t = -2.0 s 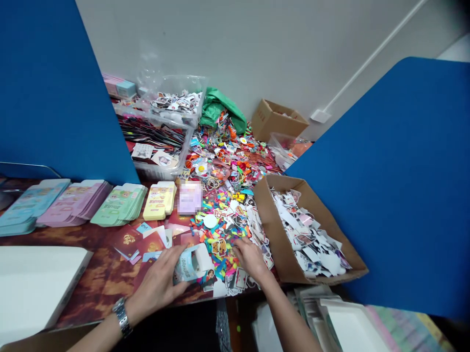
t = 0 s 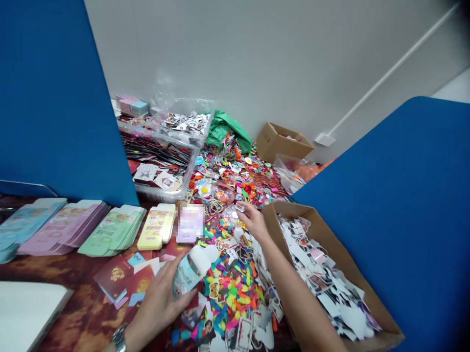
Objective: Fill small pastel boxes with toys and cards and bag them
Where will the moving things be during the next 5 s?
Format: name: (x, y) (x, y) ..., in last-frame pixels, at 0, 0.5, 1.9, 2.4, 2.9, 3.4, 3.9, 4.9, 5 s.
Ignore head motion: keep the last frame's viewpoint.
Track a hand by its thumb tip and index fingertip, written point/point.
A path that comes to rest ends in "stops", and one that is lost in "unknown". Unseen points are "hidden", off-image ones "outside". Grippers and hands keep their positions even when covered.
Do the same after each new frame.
light blue paper packet box: (192, 270) (181, 280) (170, 295) (167, 299) (164, 302) (166, 297) (167, 296) (156, 297) (149, 299)
small toy in clear wrapper: (232, 213) (188, 267) hidden hidden hidden hidden hidden hidden hidden
left hand: (190, 283)/(186, 252) (179, 290)/(180, 258) (171, 309)/(172, 268) (168, 312)/(167, 272) (165, 310)/(159, 267) (169, 305)/(155, 269) (169, 303)/(156, 266) (164, 307)/(148, 269) (151, 314)/(139, 272)
right hand: (239, 213)/(237, 204) (194, 269)/(179, 261) (180, 303)/(176, 299) (181, 296)/(170, 284) (174, 295)/(163, 286) (164, 299)/(158, 276) (177, 287)/(169, 273) (170, 312)/(164, 284) (156, 322)/(150, 293)

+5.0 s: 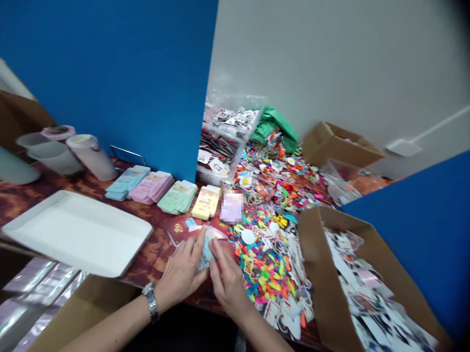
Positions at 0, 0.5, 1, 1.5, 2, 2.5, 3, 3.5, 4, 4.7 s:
light blue paper packet box: (208, 248) (140, 236) (134, 245) stops
light blue paper packet box: hidden hidden hidden (129, 169) (189, 218) (203, 239) (205, 240) (204, 245) (201, 245) (200, 248)
dark red card with gold emblem: hidden (222, 254) (222, 254) (222, 254) hidden hidden hidden hidden (225, 256) (217, 241)
left hand: (205, 260)/(203, 227) (145, 244)/(134, 227) (139, 178)/(116, 168) (141, 175)/(114, 166) (189, 228)/(184, 204) (199, 250)/(204, 224) (204, 246)/(200, 214) (208, 266)/(192, 223) (201, 257)/(199, 226) (207, 258)/(202, 233)
right hand: (213, 265)/(214, 241) (198, 270)/(196, 247) (203, 266)/(200, 249) unknown

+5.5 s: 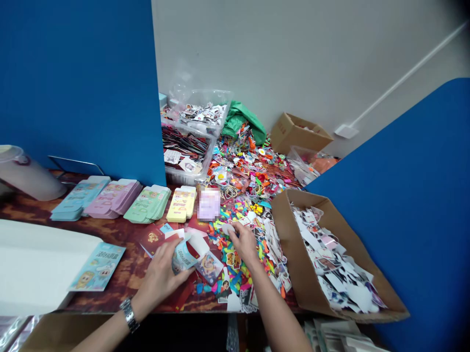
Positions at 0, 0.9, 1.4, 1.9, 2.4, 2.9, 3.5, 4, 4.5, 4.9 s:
light blue paper packet box: (187, 256) (194, 248) (195, 247) (195, 250) (194, 247) (188, 241) (183, 250) (181, 251) stops
dark red card with gold emblem: (192, 250) (199, 244) (200, 244) (200, 246) (199, 243) (191, 236) hidden hidden hidden hidden
small trinket in clear wrapper: hidden hidden hidden (235, 185) (237, 182) (192, 227) (183, 241) hidden hidden hidden
left hand: (190, 263)/(182, 239) (193, 258)/(188, 231) (195, 257)/(189, 232) (194, 261)/(190, 234) (196, 256)/(189, 232) (194, 250)/(187, 229) (192, 259)/(182, 229) (189, 259)/(177, 228) (187, 264)/(184, 237) (188, 264)/(178, 232)
right hand: (231, 229)/(229, 228) (226, 209)/(223, 207) (232, 191)/(231, 195) (234, 191)/(235, 193) (239, 185)/(241, 191) (198, 223)/(203, 229) (189, 250)/(187, 246) (185, 249)/(187, 249) (197, 248)/(190, 236) (192, 251)/(185, 247)

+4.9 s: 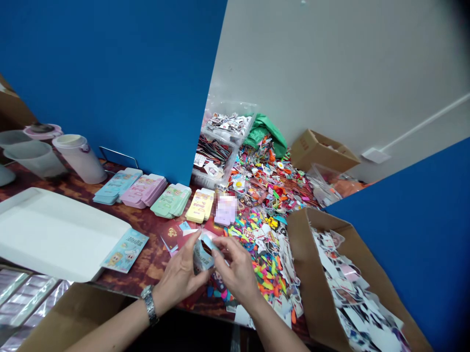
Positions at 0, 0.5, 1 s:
light blue paper packet box: (204, 253) (202, 253) (162, 256)
left hand: (207, 264)/(202, 232) (200, 263)/(199, 229) (167, 264)/(163, 231)
right hand: (216, 252)/(209, 246) (213, 261)/(206, 246) (194, 254)/(191, 239)

